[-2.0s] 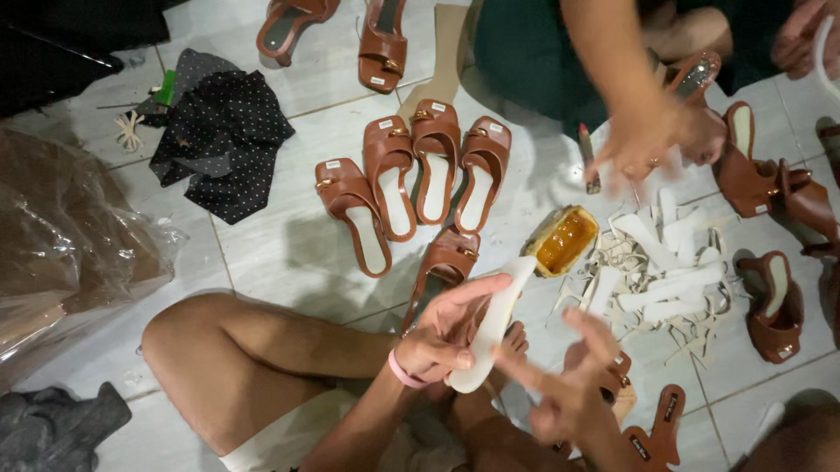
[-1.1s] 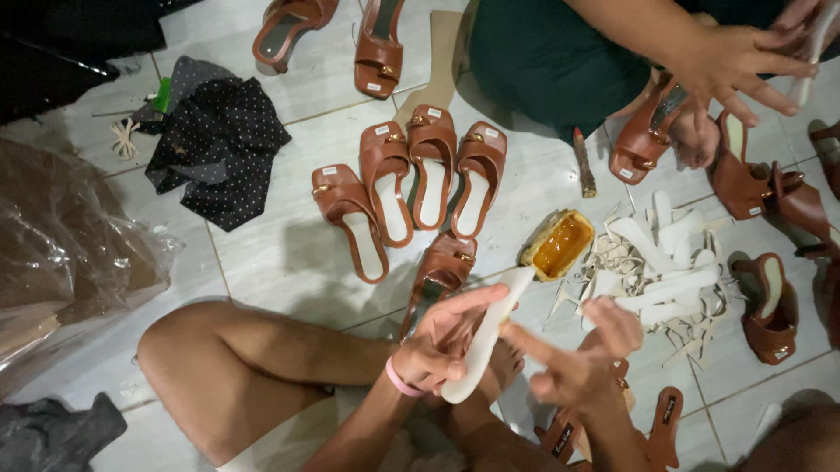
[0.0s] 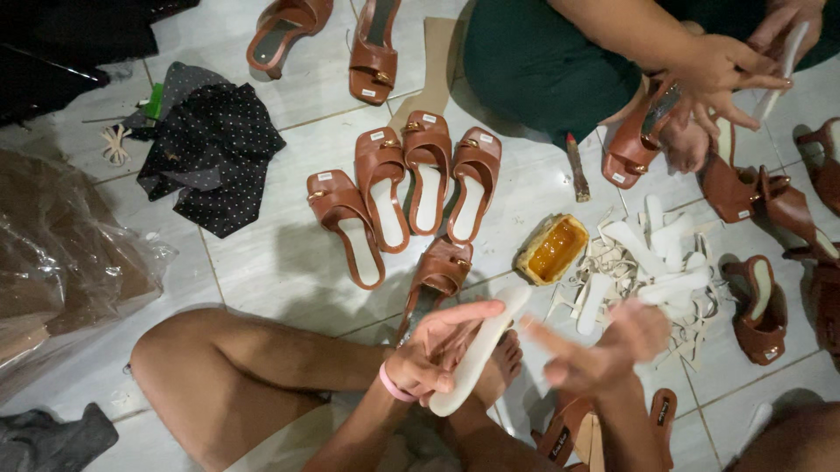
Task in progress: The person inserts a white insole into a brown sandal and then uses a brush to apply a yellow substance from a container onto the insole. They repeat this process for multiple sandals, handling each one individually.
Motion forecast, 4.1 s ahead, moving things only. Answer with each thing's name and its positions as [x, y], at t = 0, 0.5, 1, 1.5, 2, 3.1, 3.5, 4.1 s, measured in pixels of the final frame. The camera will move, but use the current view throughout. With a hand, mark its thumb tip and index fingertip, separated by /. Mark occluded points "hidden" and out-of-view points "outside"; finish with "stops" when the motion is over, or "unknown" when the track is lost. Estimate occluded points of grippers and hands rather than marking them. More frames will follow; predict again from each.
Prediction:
white insole: [479, 350] [461, 356] [445, 346] [454, 362] [456, 324] [548, 331] [530, 343] [486, 344]
left hand: [446, 385]/[498, 308] [428, 387]/[482, 316] [413, 385]/[466, 311] [418, 399]/[473, 332] [444, 338]/[475, 321] [551, 342]/[543, 322] [540, 354]/[526, 333] [489, 346]/[484, 333]
right hand: [544, 374]/[526, 314] [527, 358]/[518, 302] [550, 376]/[532, 318] [522, 384]/[502, 332] [495, 326]/[567, 273] [625, 261]/[613, 250] [616, 265]/[607, 247] [611, 360]/[588, 326]

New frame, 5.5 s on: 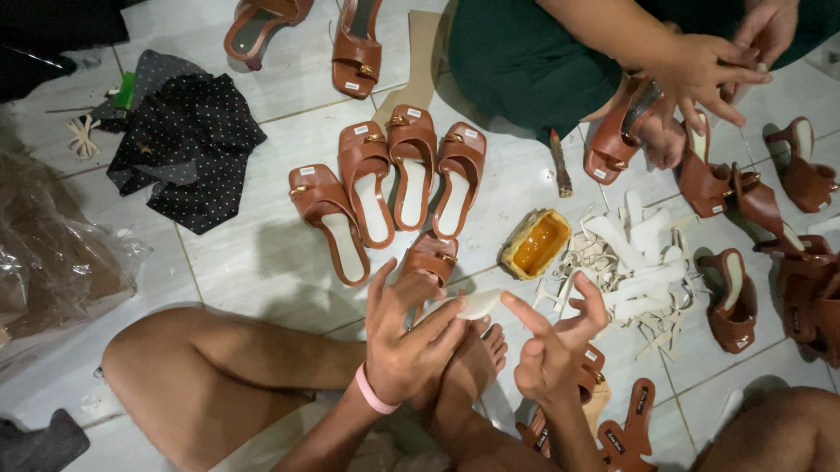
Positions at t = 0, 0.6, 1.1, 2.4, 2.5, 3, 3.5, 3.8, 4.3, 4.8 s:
white insole: [467, 309] [469, 312] [463, 303] [454, 332] [457, 337] [459, 370] [463, 382] [458, 394] [451, 388] [438, 354]
left hand: [459, 318]/[459, 302] [461, 324]/[463, 306] [457, 320]/[454, 302] [449, 340]/[448, 320] [455, 345]/[455, 325] [471, 368]/[463, 352] [469, 363]/[465, 353] [464, 364]/[472, 351] [457, 360]/[467, 351] [448, 353]/[435, 339]
right hand: [542, 336]/[515, 296] [544, 350]/[517, 305] [508, 350]/[496, 310] [519, 346]/[508, 309] [529, 364]/[514, 319] [534, 380]/[515, 341] [511, 393]/[499, 350] [519, 384]/[505, 338] [502, 389]/[493, 350] [493, 369]/[492, 328]

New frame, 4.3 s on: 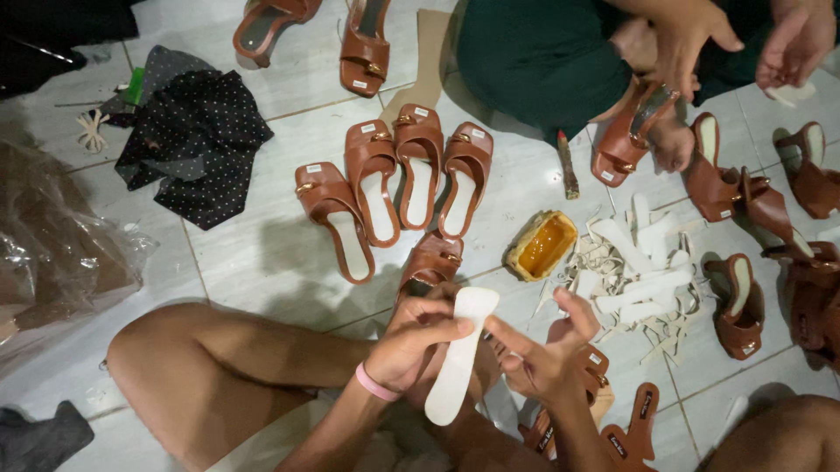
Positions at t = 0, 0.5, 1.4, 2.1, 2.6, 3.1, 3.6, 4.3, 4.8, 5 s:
white insole: [459, 354] [447, 320] [408, 261] outside [398, 418] [381, 320] stops
left hand: [465, 327]/[474, 320] [457, 320]/[445, 307] [416, 265]/[405, 250] outside [406, 417]/[401, 389] [390, 311]/[377, 302] [385, 321]/[376, 311] stops
right hand: [507, 353]/[498, 320] [499, 334]/[498, 298] [477, 301]/[507, 269] outside/[447, 408] [451, 436]/[484, 386] [384, 359]/[423, 321] [370, 359]/[410, 323] [366, 357]/[401, 322] stops

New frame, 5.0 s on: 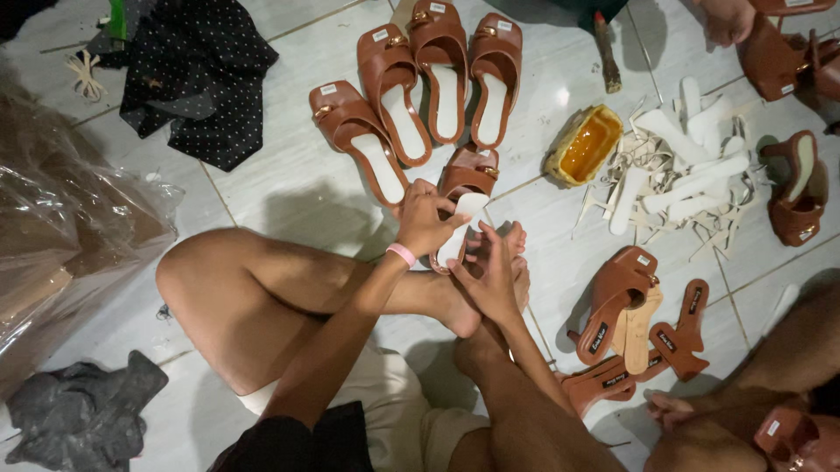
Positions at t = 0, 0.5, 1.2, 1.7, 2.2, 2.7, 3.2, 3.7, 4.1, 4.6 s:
left hand: [470, 221]/[456, 215] [470, 221]/[456, 214] [469, 223]/[455, 216] [466, 223]/[453, 218] [465, 221]/[451, 219] [465, 221]/[451, 219] [459, 216]/[443, 205] [435, 226]/[433, 214] [431, 235]/[433, 220] [435, 244]/[427, 217]
right hand: [449, 265]/[480, 226] [451, 263]/[479, 225] [442, 267]/[477, 225] [450, 261]/[479, 225] [443, 263]/[480, 221] [442, 264]/[475, 221] [442, 263]/[464, 224] [442, 264]/[449, 228] stops

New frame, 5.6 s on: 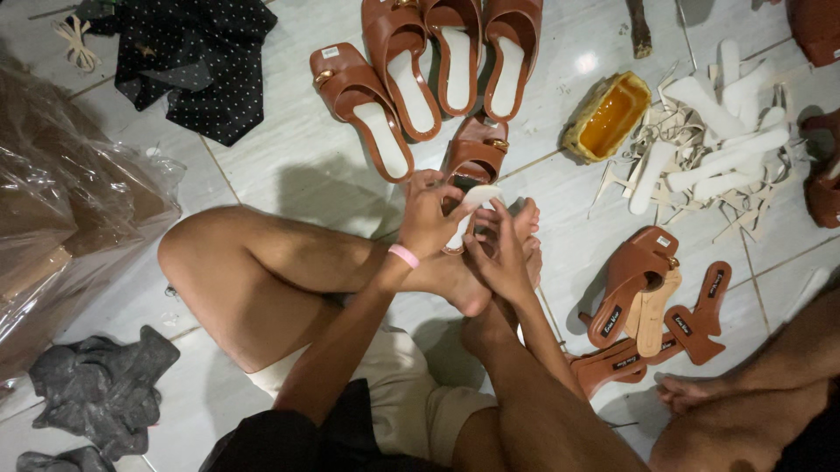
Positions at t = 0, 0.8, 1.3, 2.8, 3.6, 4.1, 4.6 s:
left hand: [472, 206]/[461, 196] [471, 234]/[460, 220] [469, 196]/[460, 188] [470, 200]/[459, 191] [456, 204]/[453, 184] [452, 207]/[455, 184] [453, 196]/[466, 177]
right hand: [469, 240]/[491, 202] [470, 238]/[491, 195] [467, 241]/[491, 196] [456, 245]/[492, 198] [456, 244]/[467, 207] stops

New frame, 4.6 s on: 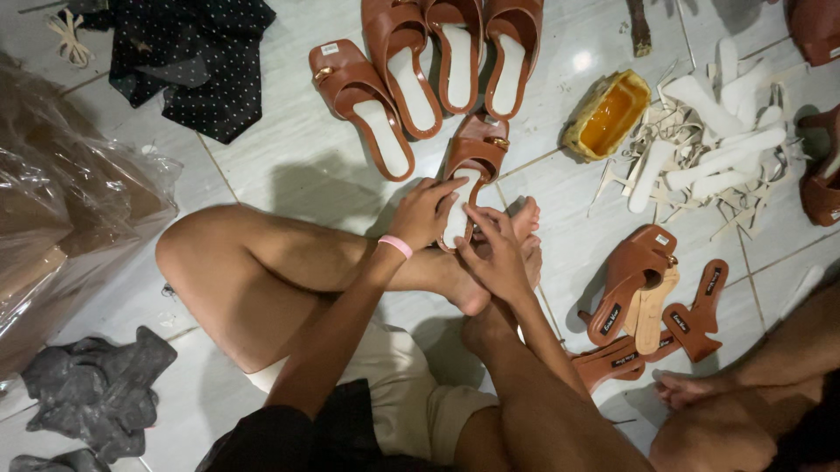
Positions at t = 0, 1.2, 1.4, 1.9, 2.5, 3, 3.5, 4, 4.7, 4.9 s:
white insole: [459, 207] [460, 208] [460, 209] [458, 217] [471, 234] [477, 228] stops
brown heeled sandal: [469, 178] [469, 178] [469, 178] [467, 184] [483, 196] stops
left hand: [454, 197]/[467, 178] [460, 194]/[468, 175] [463, 191]/[475, 175] [459, 200]/[459, 185] [472, 209]/[458, 174] [481, 184]/[470, 174] [486, 184]/[473, 176] [491, 185]/[477, 172] [494, 189]/[479, 176] [482, 188]/[476, 177]
right hand: [457, 243]/[465, 207] [456, 242]/[465, 206] [457, 242]/[465, 206] [454, 249]/[479, 213] [469, 273]/[516, 215] [482, 256]/[523, 205] [469, 270]/[519, 208] [465, 269]/[512, 210] stops

